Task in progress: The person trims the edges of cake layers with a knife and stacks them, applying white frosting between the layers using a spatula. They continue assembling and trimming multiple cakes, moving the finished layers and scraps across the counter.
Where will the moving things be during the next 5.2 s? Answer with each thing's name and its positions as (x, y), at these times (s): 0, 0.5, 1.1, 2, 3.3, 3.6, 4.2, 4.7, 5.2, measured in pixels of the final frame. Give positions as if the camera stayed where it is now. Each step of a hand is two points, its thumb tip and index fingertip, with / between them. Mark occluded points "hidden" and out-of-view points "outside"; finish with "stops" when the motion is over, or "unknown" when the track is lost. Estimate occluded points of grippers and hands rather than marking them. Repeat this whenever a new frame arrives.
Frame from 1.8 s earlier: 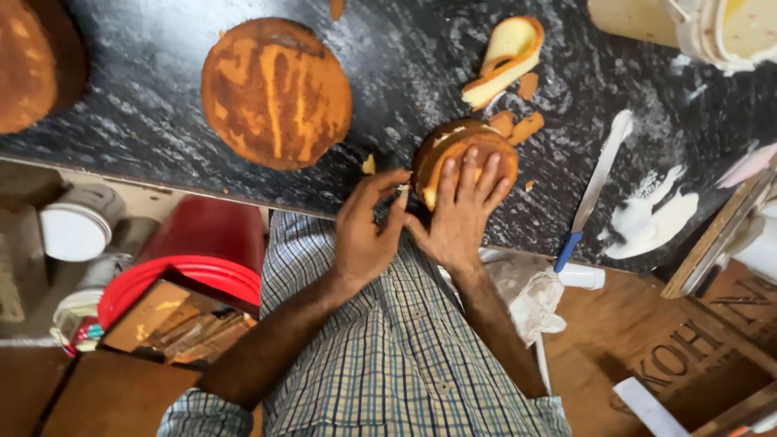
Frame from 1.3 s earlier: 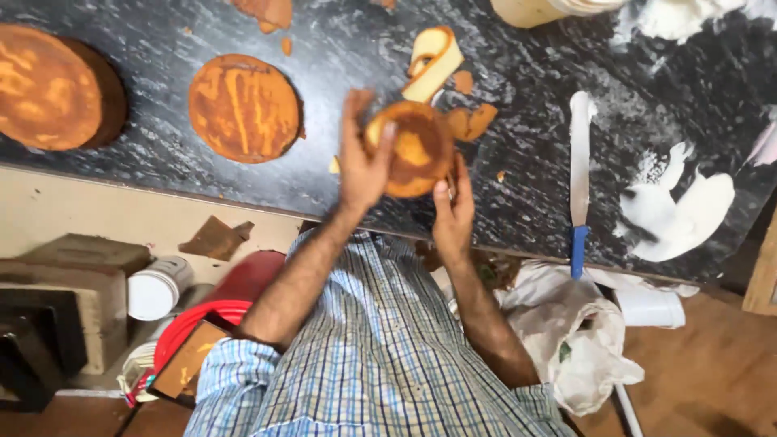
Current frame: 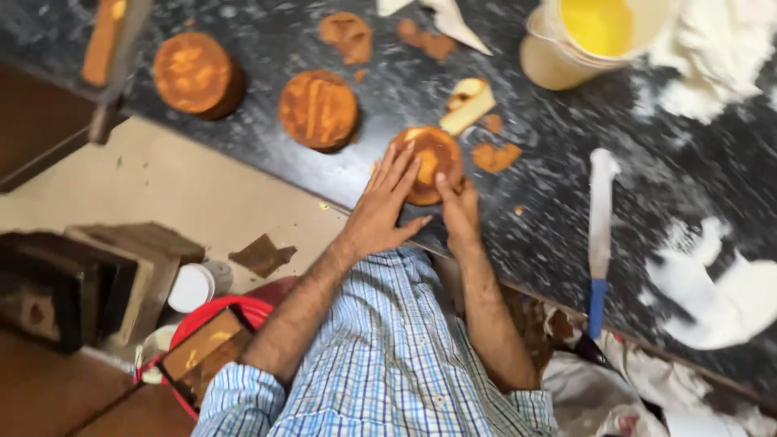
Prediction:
small round layered cake with a pale centre spot: (425, 164) (437, 189) (391, 171) (364, 128) outside stops
round brown cake top with streaks: (318, 109) (318, 109) (318, 109) (318, 109) (309, 77) (352, 141) (356, 135) (317, 57) (318, 55)
blue-handled icing spatula: (600, 240) (600, 240) (600, 240) (600, 240) (600, 240) (585, 230) (664, 309) (416, 193) (378, 171)
left hand: (426, 223)/(418, 158) (240, 145)/(223, 118) (254, 38)/(256, 36) (171, 68)/(140, 51) (314, 87)/(302, 54) (352, 146)/(333, 121) (354, 129)/(339, 107) (321, 48)/(273, 30) (297, 125)/(317, 120)
right hand: (439, 177)/(445, 174) (428, 184)/(445, 176) (364, 158)/(392, 142) (324, 116)/(348, 106) (499, 185)/(522, 178) (576, 284)/(594, 278) (633, 342)/(659, 328) (414, 255)/(423, 232) (372, 217)/(379, 190)

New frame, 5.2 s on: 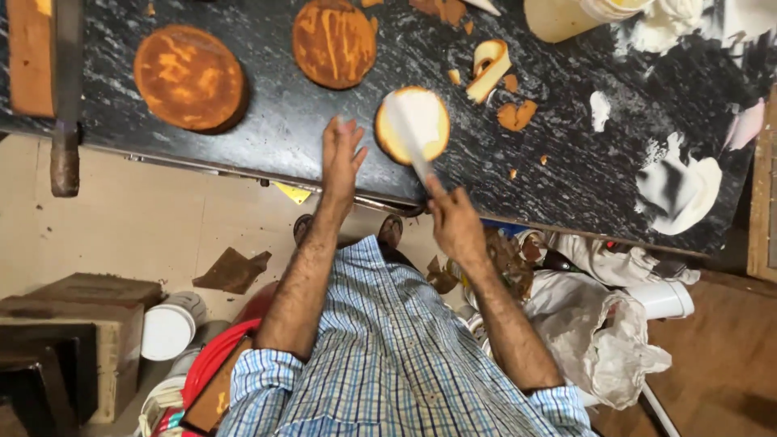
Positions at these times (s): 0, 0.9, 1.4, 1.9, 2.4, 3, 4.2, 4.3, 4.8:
blue-handled icing spatula: (418, 158) (450, 152) (554, 177) (573, 174) stops
curved sponge cake strip: (488, 70) (488, 70) (488, 70) (491, 65) (483, 70) (444, 69) (420, 92) (420, 89) (413, 79)
left hand: (339, 127)/(340, 116) (346, 124)/(346, 107) (352, 133)/(345, 116) (374, 154)/(359, 138) (376, 128)/(372, 112) (426, 75)/(433, 74) (427, 77)/(416, 55) (426, 77)/(414, 56) (421, 78)/(408, 56)
right hand: (435, 205)/(434, 177) (461, 205)/(461, 179) (545, 220)/(556, 200) (486, 75)/(508, 79) (477, 87)/(502, 82) (449, 128)/(454, 111) (388, 194)/(415, 145) (393, 185)/(422, 140) (385, 139)/(410, 96)

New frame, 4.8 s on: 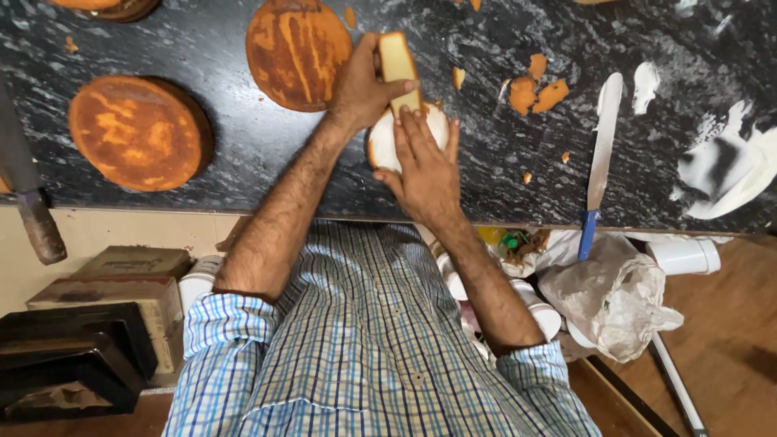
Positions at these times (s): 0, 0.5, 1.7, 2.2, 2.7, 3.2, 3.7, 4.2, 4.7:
curved sponge cake strip: (402, 97) (411, 134) (417, 148) (413, 141) stops
short sponge cake piece: hidden (384, 58) (467, 177) (453, 168) (444, 143) (445, 144) (437, 140) stops
left hand: (414, 84)/(396, 54) (398, 74)/(382, 38) (415, 161)/(413, 126) (434, 224)/(421, 150) (441, 225)/(438, 154) (444, 197)/(447, 129) (441, 178)/(444, 134) (449, 205)/(442, 131) (454, 200)/(449, 127)
right hand: (373, 173)/(398, 120) (393, 149)/(397, 119) (485, 167)/(474, 145) (463, 157)/(453, 147) (459, 124)/(461, 105) (455, 159)/(454, 146) (451, 164)/(452, 155) (452, 125)/(450, 111) (490, 113)/(491, 90)

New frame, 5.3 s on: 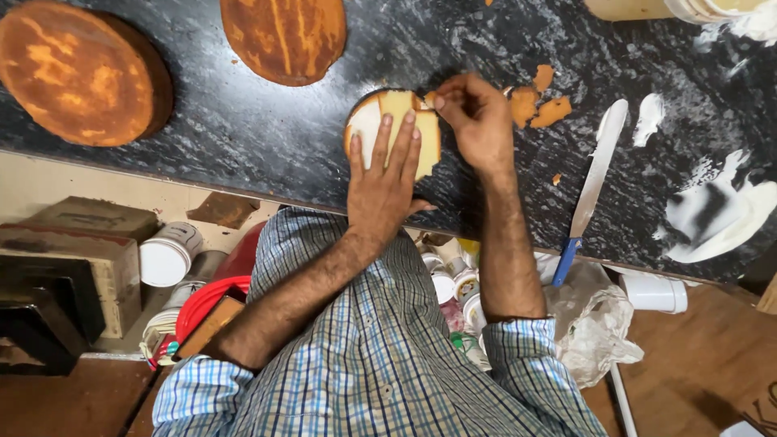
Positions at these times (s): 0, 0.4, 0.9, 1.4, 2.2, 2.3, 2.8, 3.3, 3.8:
left hand: (427, 212)/(416, 130) (438, 197)/(421, 115) (435, 200)/(429, 114) (436, 187)/(435, 129) (103, 115)/outside outside outside outside outside
right hand: (437, 101)/(439, 94) (426, 107)/(429, 100) (471, 130)/(459, 92) (459, 191)/(453, 138) (518, 225)/(529, 208) (424, 219)/(431, 199) outside/(10, 120) outside/(2, 150) outside

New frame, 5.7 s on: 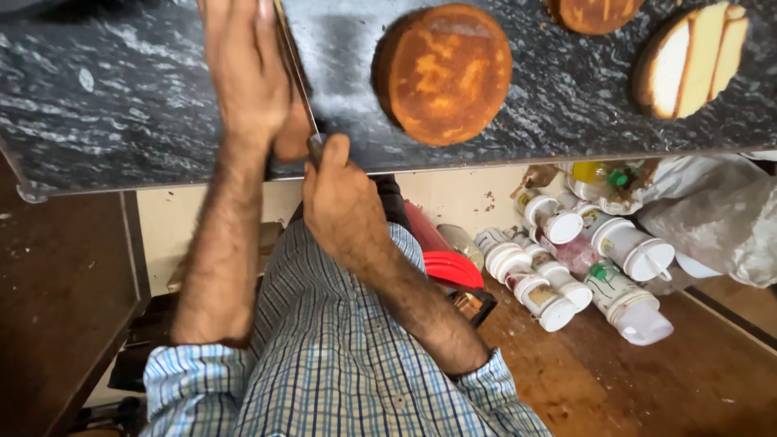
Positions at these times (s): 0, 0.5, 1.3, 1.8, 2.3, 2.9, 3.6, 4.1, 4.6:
long wooden-handled cake knife: (303, 91) (308, 124) (303, 77) stops
long sponge cake strip: hidden hidden (329, 61) outside (585, 117) (759, 19) (734, 6) outside outside
left hand: (259, 10)/outside (263, 34)/(266, 41) (268, 126)/(213, 79) (271, 197)/(268, 163) (567, 124)/(564, 83) outside outside outside outside
right hand: (309, 168)/(329, 154) (317, 194)/(336, 184) (322, 172)/(338, 149) (306, 90)/(316, 84) (592, 188)/(591, 168) (682, 117)/(705, 101) (676, 111)/(692, 90) (635, 131)/(663, 94) (589, 155)/(635, 96)

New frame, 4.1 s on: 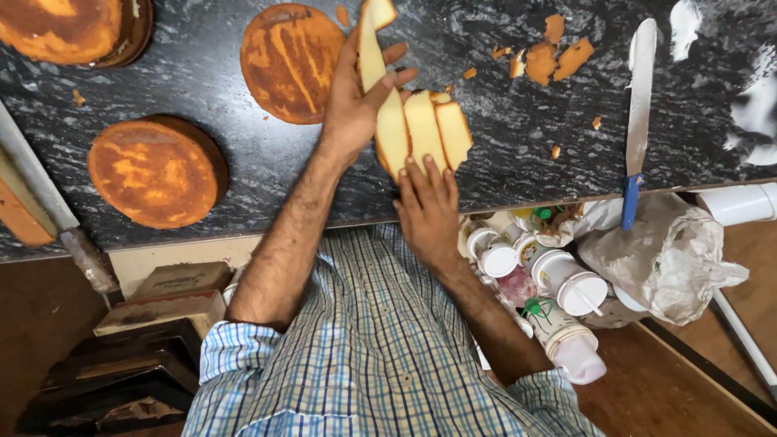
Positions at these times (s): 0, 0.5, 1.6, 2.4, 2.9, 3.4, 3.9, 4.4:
long wooden-handled cake knife: (51, 197) (51, 197) (51, 197) (21, 141) (382, 139) (445, 182) (389, 168) (374, 172)
long sponge cake strip: (384, 97) (381, 96) (376, 89) (363, 114) (363, 114) (383, 103) (374, 115) (371, 128)
left hand: (388, 80)/(365, 25) (395, 91)/(353, 16) (383, 104)/(328, 58) (111, 252)/(108, 264) (314, 288)/(322, 254) (379, 115)/(347, 104) (378, 128)/(344, 114) (371, 128)/(343, 115)
right hand: (398, 202)/(404, 172) (373, 222)/(406, 169) (355, 213)/(383, 138) (309, 225)/(317, 183) (325, 247)/(339, 219) (400, 244)/(396, 248) (372, 237)/(379, 241) (358, 238)/(365, 239)

